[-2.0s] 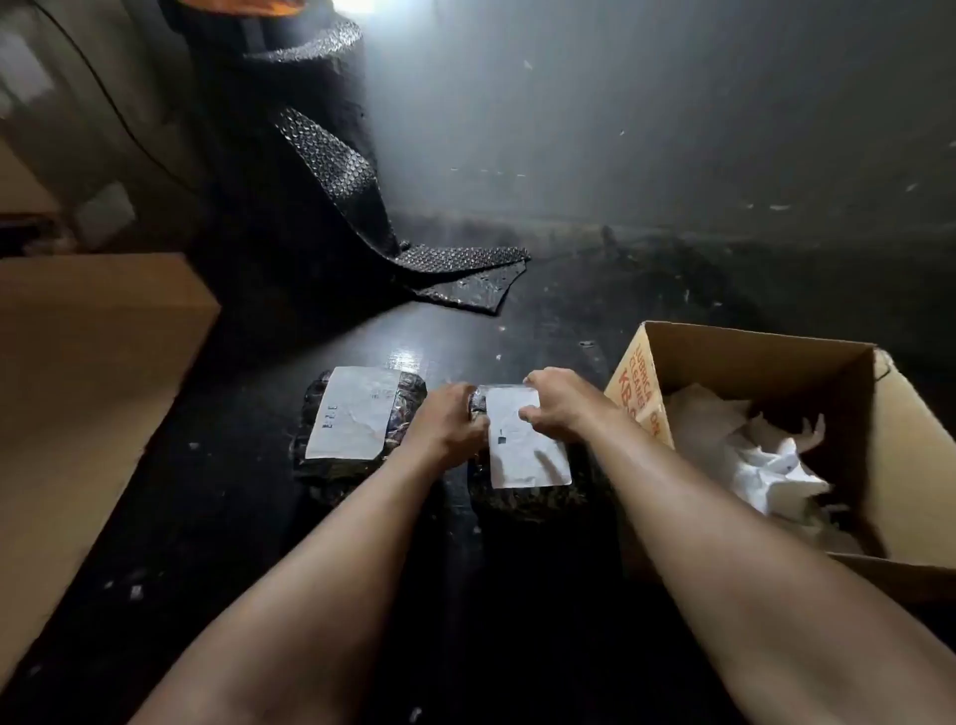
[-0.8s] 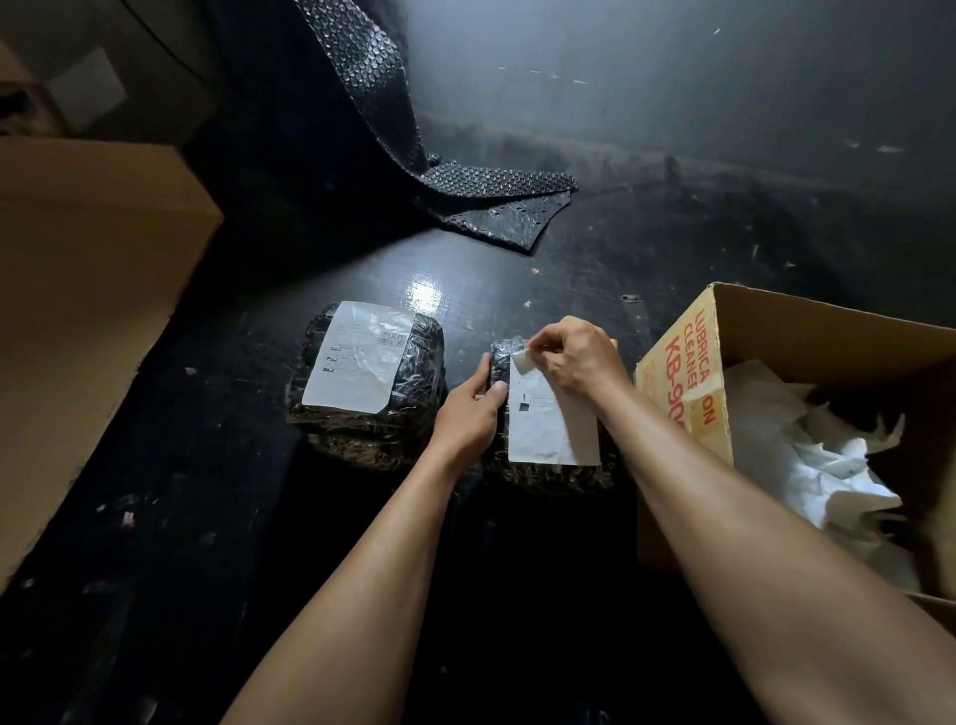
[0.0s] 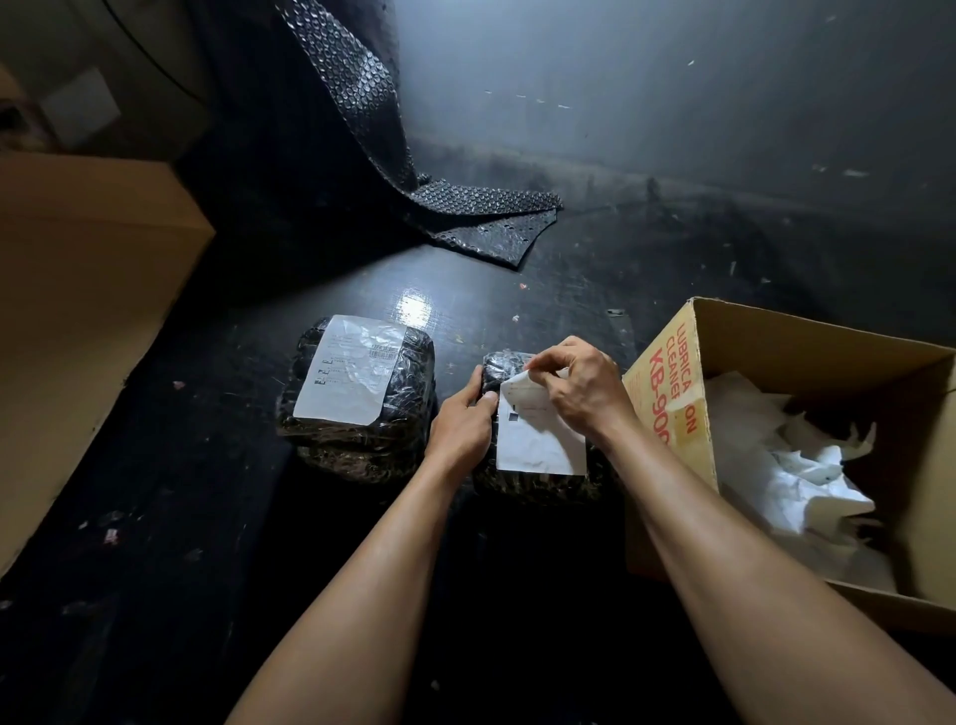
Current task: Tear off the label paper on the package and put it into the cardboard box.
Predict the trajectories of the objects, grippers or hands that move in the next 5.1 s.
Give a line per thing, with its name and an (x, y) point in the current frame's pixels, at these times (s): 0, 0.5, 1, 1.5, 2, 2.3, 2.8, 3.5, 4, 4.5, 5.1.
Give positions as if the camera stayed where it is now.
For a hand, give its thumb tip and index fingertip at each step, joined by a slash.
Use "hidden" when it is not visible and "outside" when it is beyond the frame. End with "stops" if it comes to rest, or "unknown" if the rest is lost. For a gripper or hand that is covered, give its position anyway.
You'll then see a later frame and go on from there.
white paper label with small black code: (539, 428) (542, 429) (544, 435) (545, 437) (548, 450) (552, 450) (542, 432) (548, 437) (549, 445) (566, 445) (591, 415)
left hand: (497, 392)/(483, 366) (500, 390)/(484, 367) (505, 392)/(480, 373) (506, 403)/(482, 376) (505, 402)/(490, 374) (504, 421)/(482, 388) (498, 401)/(479, 366) (505, 404)/(481, 374) (500, 402)/(479, 370) (506, 406)/(483, 369) (510, 411)/(482, 374)
right hand: (528, 370)/(523, 372) (539, 377)/(533, 376) (547, 389)/(543, 372) (555, 390)/(552, 388) (581, 408)/(570, 405) (570, 398)/(563, 396) (569, 392)/(557, 390) (578, 395)/(566, 392) (589, 411)/(575, 405) (609, 394)/(597, 389) (635, 357)/(628, 347)

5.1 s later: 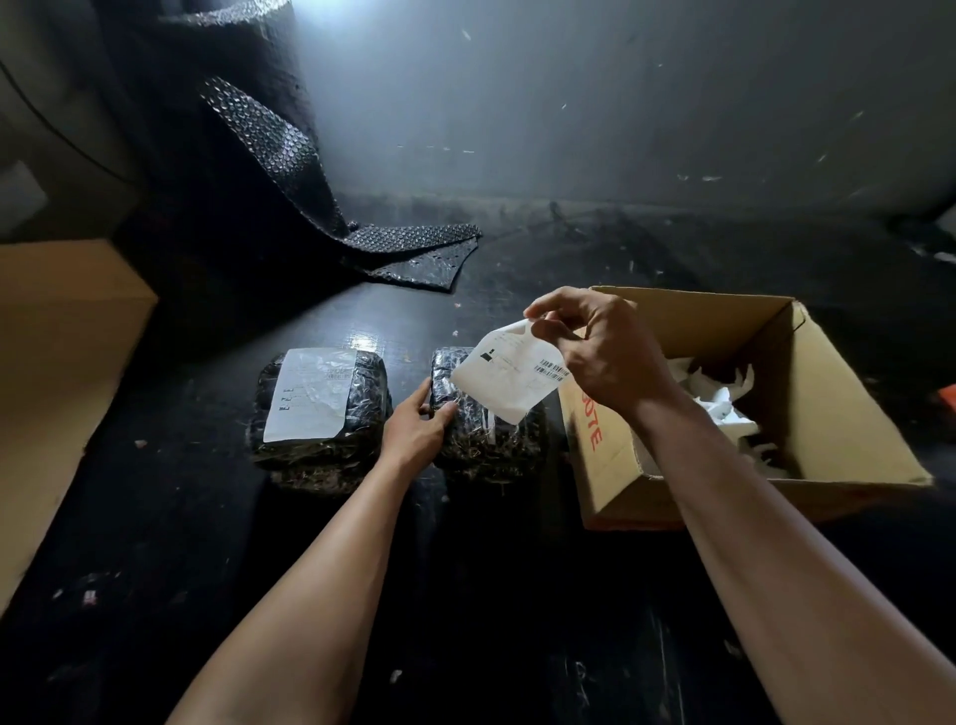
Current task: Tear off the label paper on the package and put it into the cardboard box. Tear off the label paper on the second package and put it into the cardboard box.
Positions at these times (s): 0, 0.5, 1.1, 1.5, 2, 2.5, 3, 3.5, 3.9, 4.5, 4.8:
white paper label with small black code: (509, 371) (679, 303) (695, 401) (679, 389) (696, 393) (686, 390) hidden hidden hidden hidden hidden
left hand: (458, 402)/(431, 377) (562, 373)/(546, 350) (631, 398)/(612, 358) (631, 398)/(616, 359) (626, 398)/(614, 359) (631, 396)/(614, 358) (531, 386)/(521, 366) (302, 390)/(286, 376) (261, 382)/(253, 367) (267, 386)/(266, 366) (268, 385)/(270, 368)
right hand: (536, 324)/(529, 318) (730, 265)/(718, 246) (713, 357)/(714, 359) (695, 348)/(696, 340) (696, 352)/(703, 351) (701, 345)/(702, 333) (594, 350)/(597, 337) (373, 379)/(391, 366) (314, 373)/(338, 356) (310, 351)/(314, 351) (318, 352)/(315, 357)

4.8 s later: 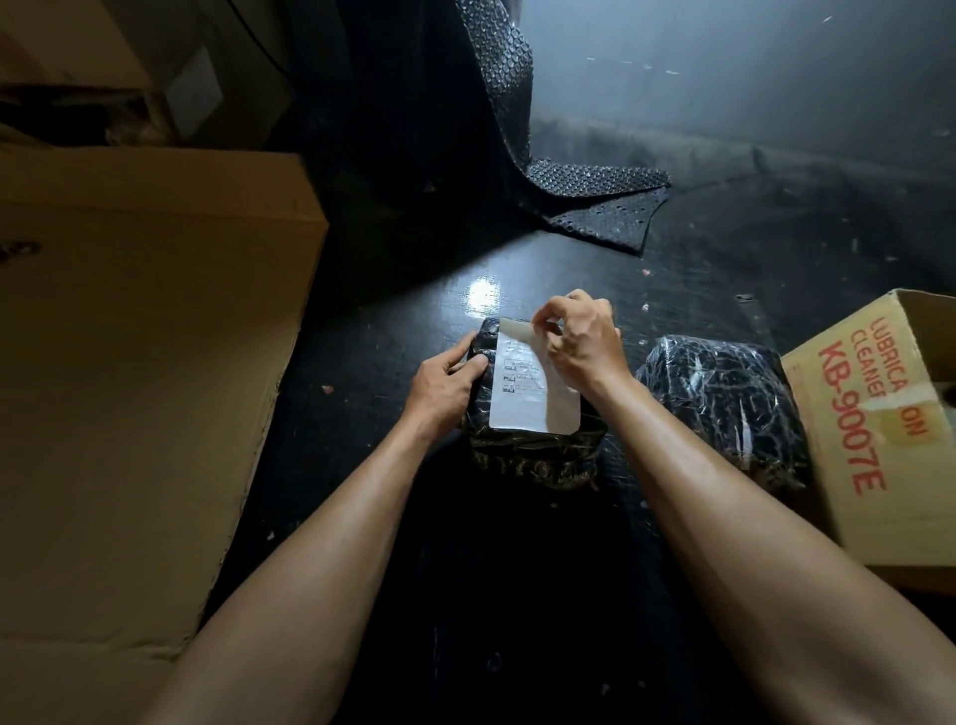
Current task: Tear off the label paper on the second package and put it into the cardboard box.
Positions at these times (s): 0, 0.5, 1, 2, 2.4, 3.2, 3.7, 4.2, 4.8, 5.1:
white paper label with printed rows: (533, 380) (530, 382) (530, 387) (538, 389) (536, 387) (527, 399) (540, 394) (538, 399) (538, 407) (541, 408)
right hand: (542, 328)/(537, 332) (544, 338)/(538, 334) (546, 340)/(540, 340) (557, 347)/(551, 343) (551, 343)/(545, 341) (560, 365)/(550, 362) (563, 352)/(557, 339) (570, 354)/(564, 349) (566, 375)/(562, 370) (579, 372)/(574, 367)

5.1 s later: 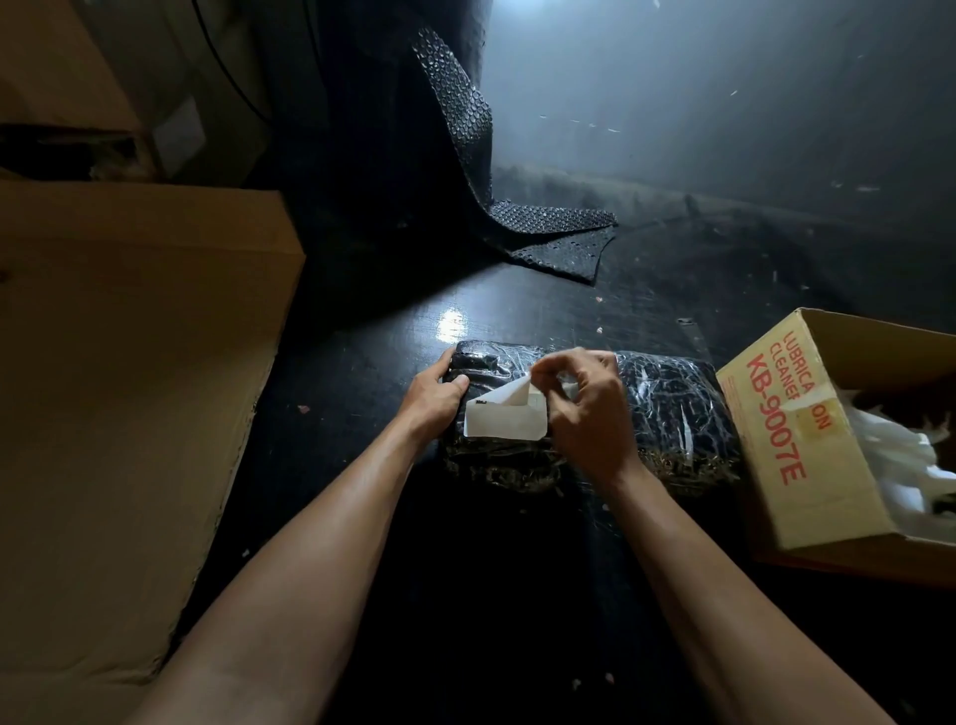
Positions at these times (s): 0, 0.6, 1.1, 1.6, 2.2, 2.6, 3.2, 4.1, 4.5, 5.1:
white paper label with printed rows: (506, 410) (517, 405) (522, 409) (540, 385) (666, 374) outside outside (935, 422) (918, 412) (907, 410)
left hand: (466, 381)/(459, 349) (477, 403)/(449, 364) (471, 404)/(451, 361) (468, 400)/(452, 362) (505, 385)/(486, 354) (793, 419)/(767, 385) (890, 443)/(862, 389) (890, 440)/(875, 389) (888, 439)/(883, 391) (885, 437)/(886, 389)
right hand: (539, 377)/(535, 373) (533, 355)/(535, 339) (539, 366)/(536, 350) (573, 334)/(573, 325) (705, 324)/(696, 326) outside outside outside outside outside

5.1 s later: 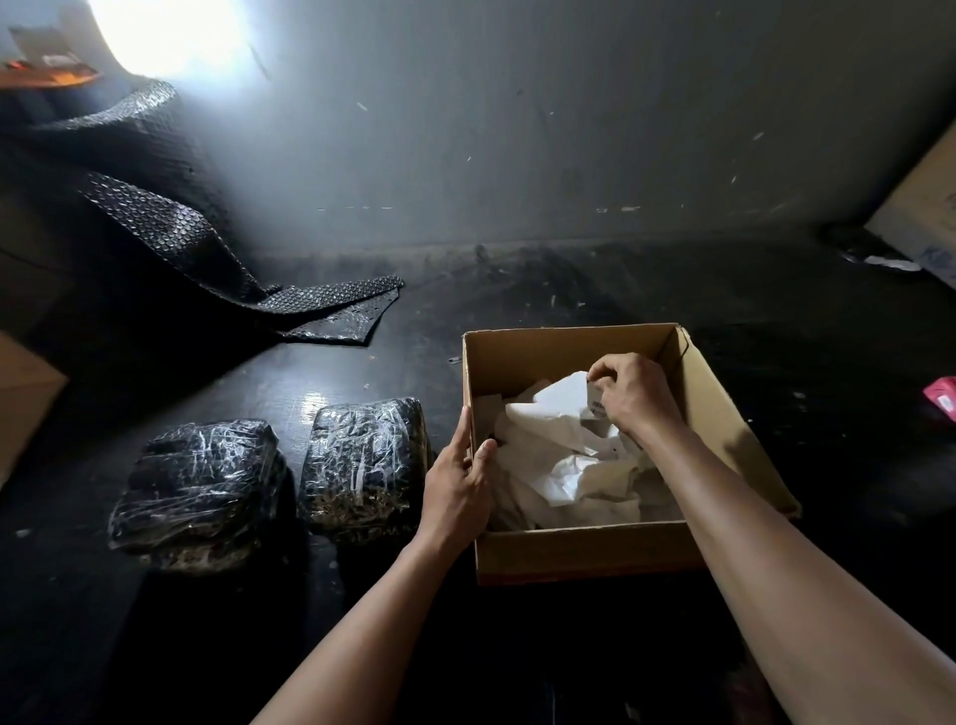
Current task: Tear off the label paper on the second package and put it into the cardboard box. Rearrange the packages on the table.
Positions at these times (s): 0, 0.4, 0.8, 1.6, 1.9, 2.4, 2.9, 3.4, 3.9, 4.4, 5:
white paper label with printed rows: (556, 404) (551, 402) (567, 400) (566, 389) (563, 396) (562, 401) (563, 393) (587, 400) stops
black plastic-wrapped package: (363, 466) (363, 466) (363, 466) (363, 466) (363, 466) (363, 466) (363, 466) (363, 466) (363, 466) (361, 467) (337, 559)
left hand: (493, 437)/(472, 392) (494, 438)/(476, 394) (493, 435)/(477, 395) (495, 436)/(473, 392) (494, 437)/(476, 395) (491, 438)/(469, 396) (494, 447)/(467, 407) (381, 558)/(373, 542) (335, 674)/(307, 604) (325, 679)/(305, 607) (276, 708)/(271, 632)
right hand: (604, 379)/(591, 380) (591, 382)/(590, 380) (604, 376)/(598, 363) (622, 377)/(617, 378) (611, 385)/(609, 375) (601, 387)/(599, 355) (548, 401)/(565, 362) (400, 435)/(423, 394) (357, 490)/(420, 434) (338, 512)/(421, 442) (315, 629)/(386, 524)

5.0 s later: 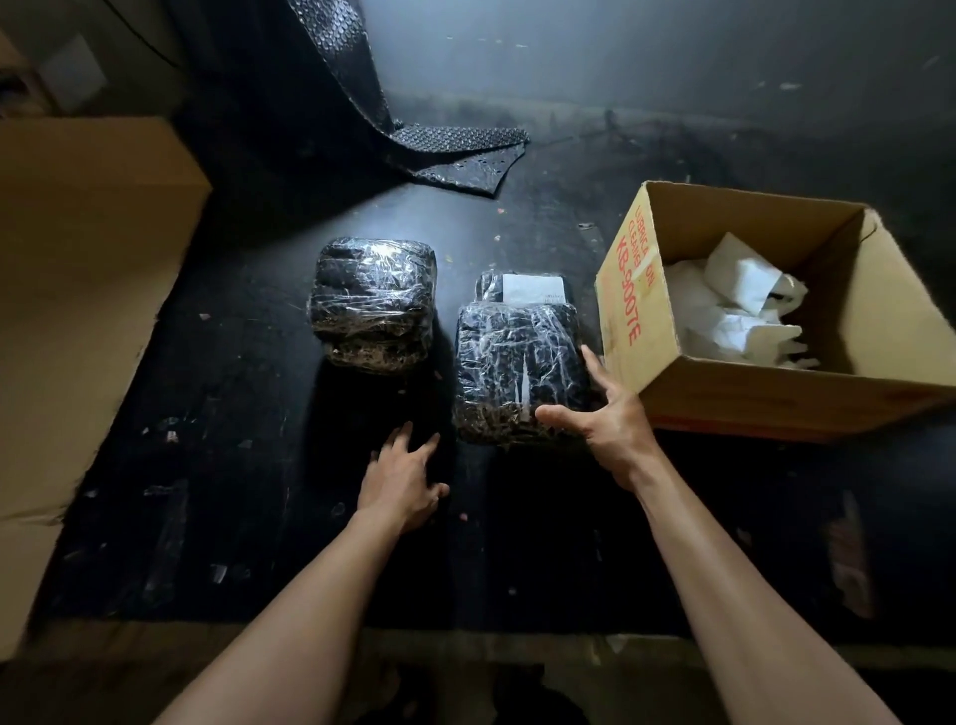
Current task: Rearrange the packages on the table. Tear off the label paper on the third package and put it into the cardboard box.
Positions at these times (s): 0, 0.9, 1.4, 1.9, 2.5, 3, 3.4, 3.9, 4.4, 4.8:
black plastic-wrapped package: (518, 371) (521, 472) (522, 474) stops
white paper label with small black code: (533, 290) (533, 290) (533, 290) (533, 290) (531, 312) stops
left hand: (448, 483)/(436, 428) (451, 492)/(437, 434) (456, 460)/(442, 420) (500, 321)/(492, 294) (494, 292)/(480, 268) (496, 289)/(483, 264) (494, 288)/(484, 264) (495, 289)/(484, 264) (494, 291)/(478, 270) (493, 293)/(478, 272)
right hand: (532, 411)/(576, 345) (541, 522)/(561, 452) (551, 488)/(563, 443) (539, 314)/(543, 288) (521, 280)/(513, 278) (512, 272)/(511, 274) (510, 274)/(512, 276) (512, 279)/(516, 274) (527, 277)/(526, 275) (530, 275)/(531, 281)

